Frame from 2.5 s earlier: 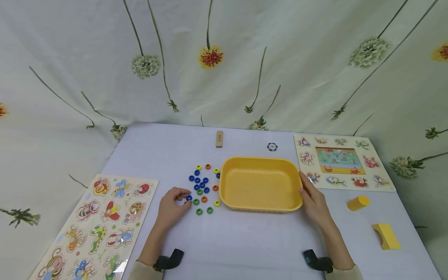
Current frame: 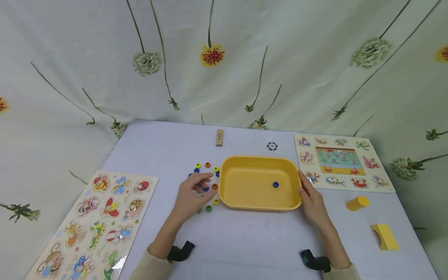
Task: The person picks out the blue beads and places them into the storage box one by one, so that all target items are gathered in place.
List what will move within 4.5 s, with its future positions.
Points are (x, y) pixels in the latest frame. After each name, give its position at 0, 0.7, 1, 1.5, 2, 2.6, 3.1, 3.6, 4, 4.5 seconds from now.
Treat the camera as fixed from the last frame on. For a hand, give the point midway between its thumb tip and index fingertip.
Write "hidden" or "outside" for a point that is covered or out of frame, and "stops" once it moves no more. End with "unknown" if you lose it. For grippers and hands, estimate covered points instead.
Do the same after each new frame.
blue bead: (185, 202) (185, 202) (185, 202) (202, 183) (267, 176) (272, 183) stops
left hand: (206, 183) (177, 195) (178, 200) (194, 183) (260, 177) (264, 184) (261, 178) (190, 163) (182, 169) (182, 174)

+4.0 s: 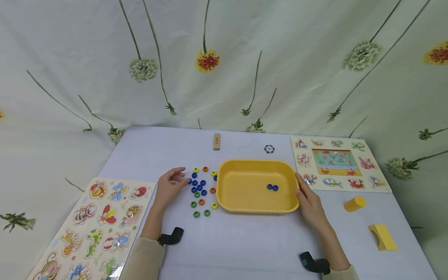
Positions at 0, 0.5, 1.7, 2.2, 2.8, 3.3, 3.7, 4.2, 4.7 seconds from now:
blue bead: (189, 180) (189, 180) (260, 177) (266, 185) stops
blue bead: (194, 175) (194, 175) (194, 175) (194, 175) (194, 175) (194, 175) (194, 175) (194, 173) (219, 165)
left hand: (179, 174) (180, 179) (251, 177) (257, 185) (244, 177) (183, 167) (184, 171) (186, 173) (212, 165)

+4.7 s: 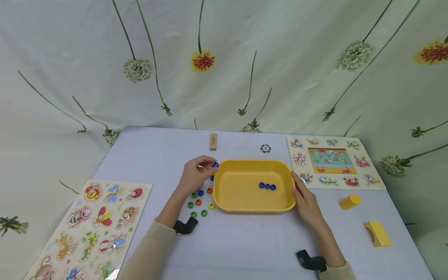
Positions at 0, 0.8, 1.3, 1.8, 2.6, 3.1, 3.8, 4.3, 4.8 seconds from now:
blue bead: (216, 165) (260, 182) stops
blue bead: (192, 184) (192, 184) (192, 184) (192, 184) (192, 184) (192, 183) (196, 174) (243, 170) (253, 177)
left hand: (209, 165) (251, 182) (252, 182) (208, 170) (182, 178) (185, 182) (190, 174) (236, 170) (246, 179)

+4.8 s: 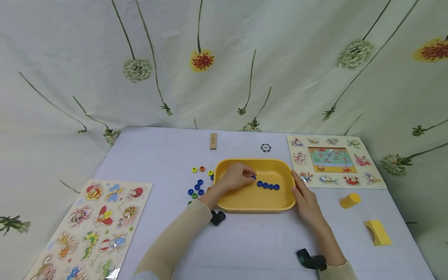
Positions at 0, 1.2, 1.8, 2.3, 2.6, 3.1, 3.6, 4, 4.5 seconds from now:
blue bead: (190, 191) (190, 191) (190, 191) (190, 190) (203, 178) (249, 176) (250, 180) stops
left hand: (246, 178) (183, 173) (180, 187) (183, 189) (197, 178) (240, 178) (242, 180) (240, 178) (186, 172)

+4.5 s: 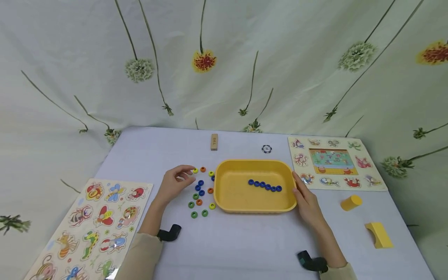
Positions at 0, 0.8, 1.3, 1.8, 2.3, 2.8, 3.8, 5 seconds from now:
blue bead: (197, 187) (197, 186) (220, 173) (247, 177) (246, 181) stops
blue bead: (201, 183) (201, 183) (201, 183) (201, 183) (201, 183) (201, 183) (201, 183) (249, 179)
left hand: (187, 173) (190, 186) (213, 174) (239, 178) (239, 182) (239, 182) (191, 179) (240, 180)

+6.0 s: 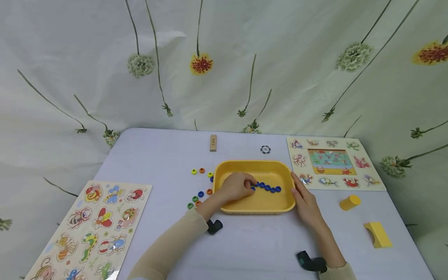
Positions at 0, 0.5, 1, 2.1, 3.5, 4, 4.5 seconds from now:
blue bead: (212, 179) (212, 179) (212, 179) (224, 170) (246, 188) stops
left hand: (246, 188) (205, 172) (201, 177) (216, 171) (204, 174) (191, 185) (194, 192)

